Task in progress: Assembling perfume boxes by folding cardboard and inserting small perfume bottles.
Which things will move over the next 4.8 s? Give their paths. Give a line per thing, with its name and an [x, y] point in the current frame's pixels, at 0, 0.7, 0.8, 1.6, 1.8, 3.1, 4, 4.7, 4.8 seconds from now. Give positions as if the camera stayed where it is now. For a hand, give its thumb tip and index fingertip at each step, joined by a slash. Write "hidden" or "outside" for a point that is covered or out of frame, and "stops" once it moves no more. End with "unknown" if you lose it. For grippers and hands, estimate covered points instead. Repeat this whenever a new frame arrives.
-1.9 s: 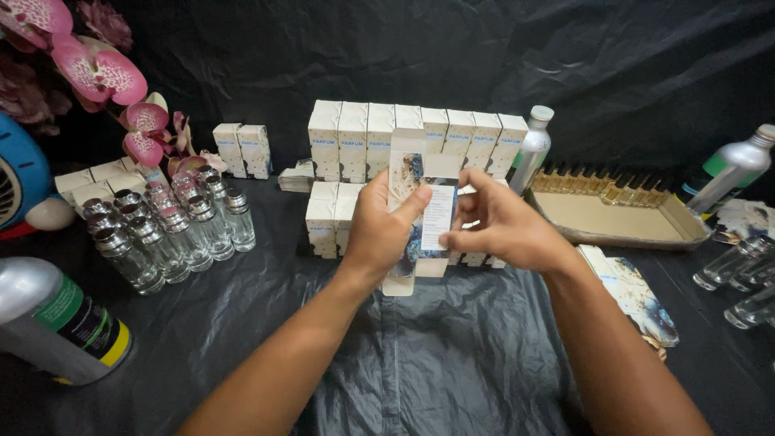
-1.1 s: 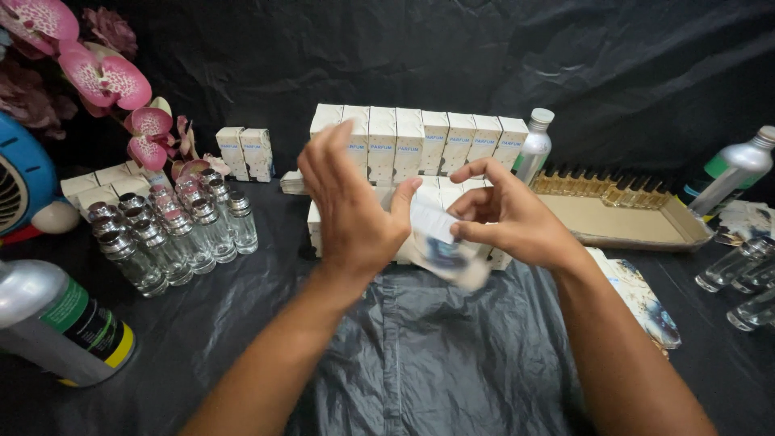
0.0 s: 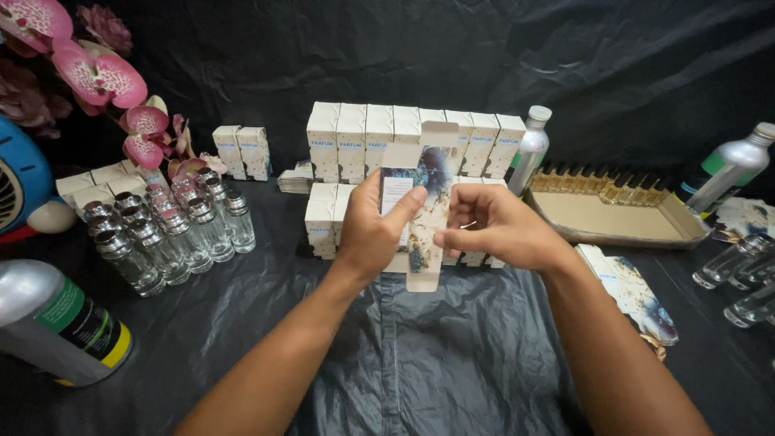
printed cardboard perfume box: [415, 206] [418, 210] [422, 217] [422, 217] [415, 212] [439, 213] [451, 239] [458, 257] [457, 256]
left hand: [425, 182]/[421, 189] [426, 185]/[421, 191] [424, 195]/[428, 204] [429, 194]/[428, 201] [423, 187]/[422, 194] [447, 228]/[430, 177] [460, 251]/[462, 201] [470, 268]/[471, 218] [468, 266]/[471, 219]
right hand: [435, 244]/[441, 230] [434, 247]/[442, 239] [440, 210]/[445, 210] [446, 203]/[452, 200] [434, 238]/[440, 226] [472, 178]/[464, 159] [480, 186]/[483, 137] [462, 185]/[462, 182] [464, 187]/[462, 182]

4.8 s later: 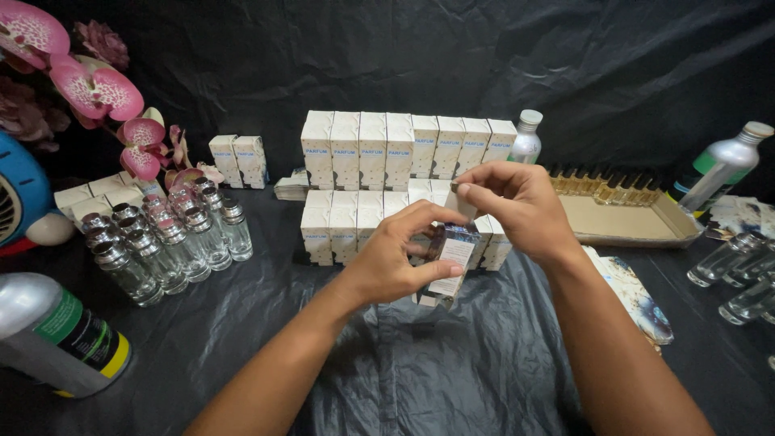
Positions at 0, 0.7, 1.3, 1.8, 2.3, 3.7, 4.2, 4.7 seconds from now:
left hand: [461, 268]/[463, 221] [461, 268]/[464, 218] [462, 273]/[464, 225] [462, 274]/[464, 225] [461, 272]/[464, 224] [461, 272]/[463, 224] [449, 261]/[426, 207] [452, 259]/[436, 205]
right hand: [456, 191]/[453, 186] [458, 191]/[451, 183] [451, 192]/[449, 186] [451, 189]/[449, 184] [455, 192]/[450, 184] [462, 192]/[454, 184] [458, 207]/[451, 200] [451, 221]/[449, 216]

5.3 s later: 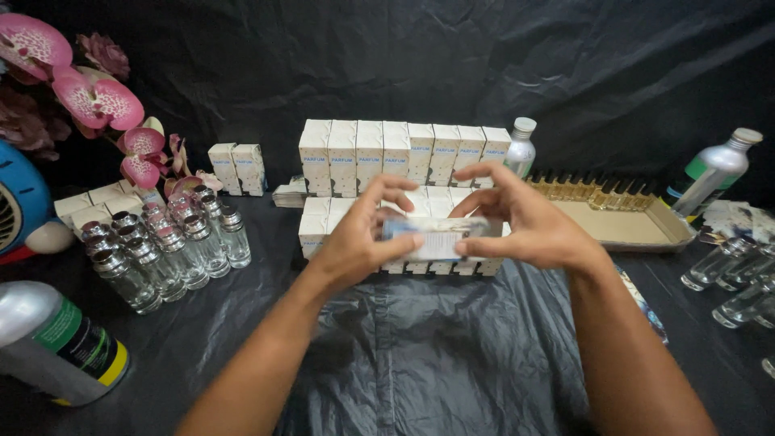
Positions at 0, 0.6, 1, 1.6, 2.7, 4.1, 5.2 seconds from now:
printed cardboard perfume box: [434, 237] [520, 259] [569, 252] [569, 245] [470, 275] [410, 283] [412, 286]
small amber perfume bottle with black cap: [599, 197] hidden hidden [608, 193] [528, 173] hidden hidden
left hand: [424, 247]/[414, 190] [523, 285]/[504, 255] [574, 264]/[560, 230] [573, 257]/[566, 223] [472, 282]/[465, 245] [418, 293]/[395, 239] [420, 300]/[428, 264]
right hand: [462, 256]/[453, 179] [530, 284]/[521, 196] [627, 183]/[628, 177] [616, 196]/[600, 175] [534, 161]/[538, 139] [432, 224]/[439, 223] [404, 226]/[401, 231]

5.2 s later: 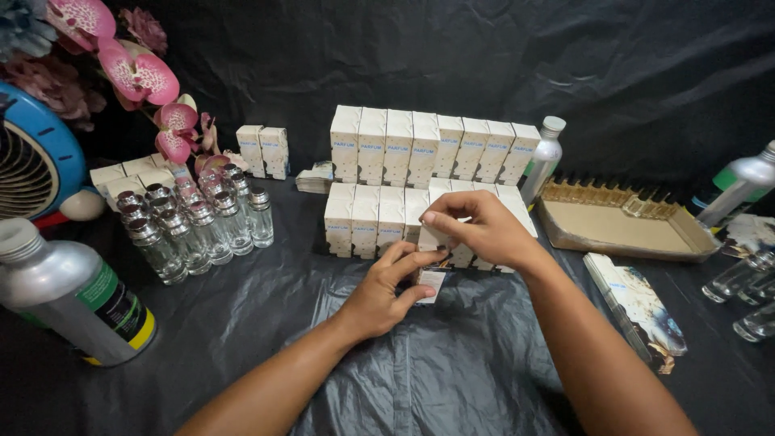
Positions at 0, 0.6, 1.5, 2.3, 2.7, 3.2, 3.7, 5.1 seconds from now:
left hand: [434, 290]/[444, 256] [434, 293]/[445, 255] [434, 292]/[443, 254] [434, 293]/[445, 254] [434, 294]/[445, 255] [435, 293]/[444, 255] [434, 293]/[443, 255] [428, 286]/[414, 248]
right hand: [424, 216]/[419, 221] [435, 225]/[430, 221] [438, 224]/[433, 222] [435, 226]/[433, 223] [427, 226]/[429, 225] [428, 225]/[430, 222] [427, 230]/[429, 222] [439, 288]/[424, 266]

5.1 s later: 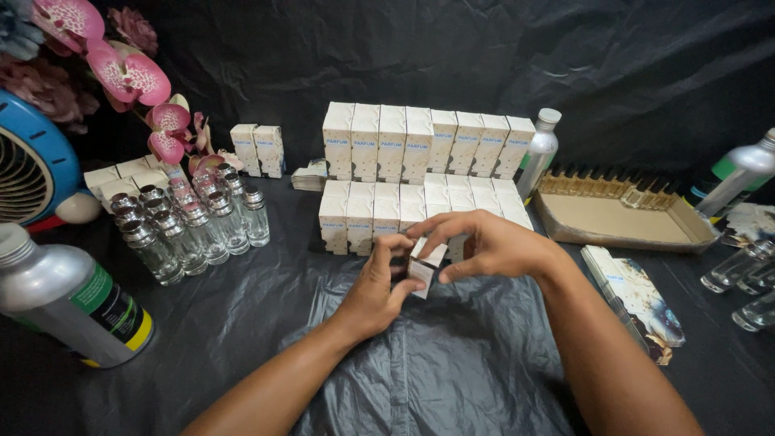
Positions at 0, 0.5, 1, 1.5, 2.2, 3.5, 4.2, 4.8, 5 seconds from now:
printed cardboard perfume box: [423, 269] [428, 272] [449, 218] [445, 154] stops
printed cardboard perfume box: [636, 296] [636, 296] [636, 296] [636, 296] [636, 296] [636, 296] [634, 291] [638, 290] [657, 265]
left hand: [425, 281]/[410, 243] [432, 291]/[421, 250] [431, 247]/[419, 208] [430, 151]/[436, 123] [429, 147]/[437, 127] [541, 197]/[546, 189] [612, 300]/[608, 298] [625, 294]/[623, 289] [659, 245]/[611, 242]
right hand: [435, 282]/[419, 261] [445, 275]/[433, 252] [465, 218]/[460, 197] [458, 150]/[456, 131] [455, 154]/[446, 132] [564, 197]/[558, 193] [633, 301]/[655, 299] [637, 291]/[654, 295] [660, 261]/[668, 257]

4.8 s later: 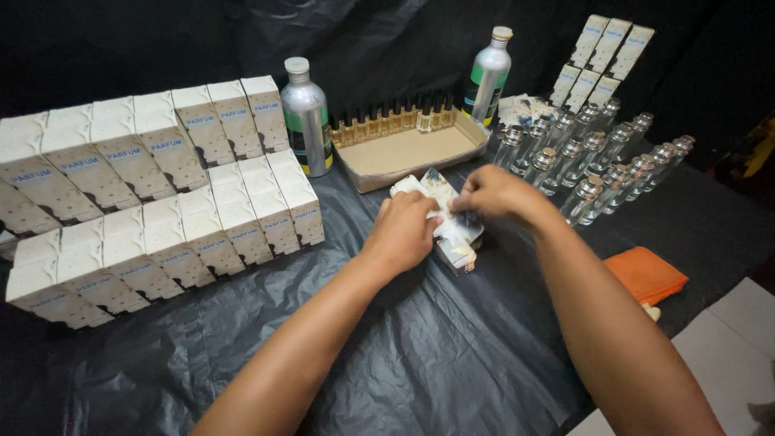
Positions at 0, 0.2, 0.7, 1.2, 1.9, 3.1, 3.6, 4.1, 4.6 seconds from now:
printed cardboard perfume box: [443, 213] [437, 190] [303, 207] [171, 264] [133, 257] [136, 256] [134, 251] [169, 291] [117, 265]
left hand: [437, 220]/[437, 215] [434, 170]/[407, 178] [337, 202]/[308, 171] [234, 248]/[215, 210] [175, 218]/[175, 207] [180, 232]/[169, 199] [173, 223]/[105, 202] [205, 278]/[210, 253] [166, 222]/[161, 218]
right hand: [449, 211]/[464, 208] [447, 181]/[454, 174] [345, 230]/[319, 160] [220, 222]/[213, 161] [213, 265]/[192, 213] [209, 234]/[196, 179] [212, 249]/[191, 191] [193, 241]/[178, 174] [185, 223]/[198, 205]

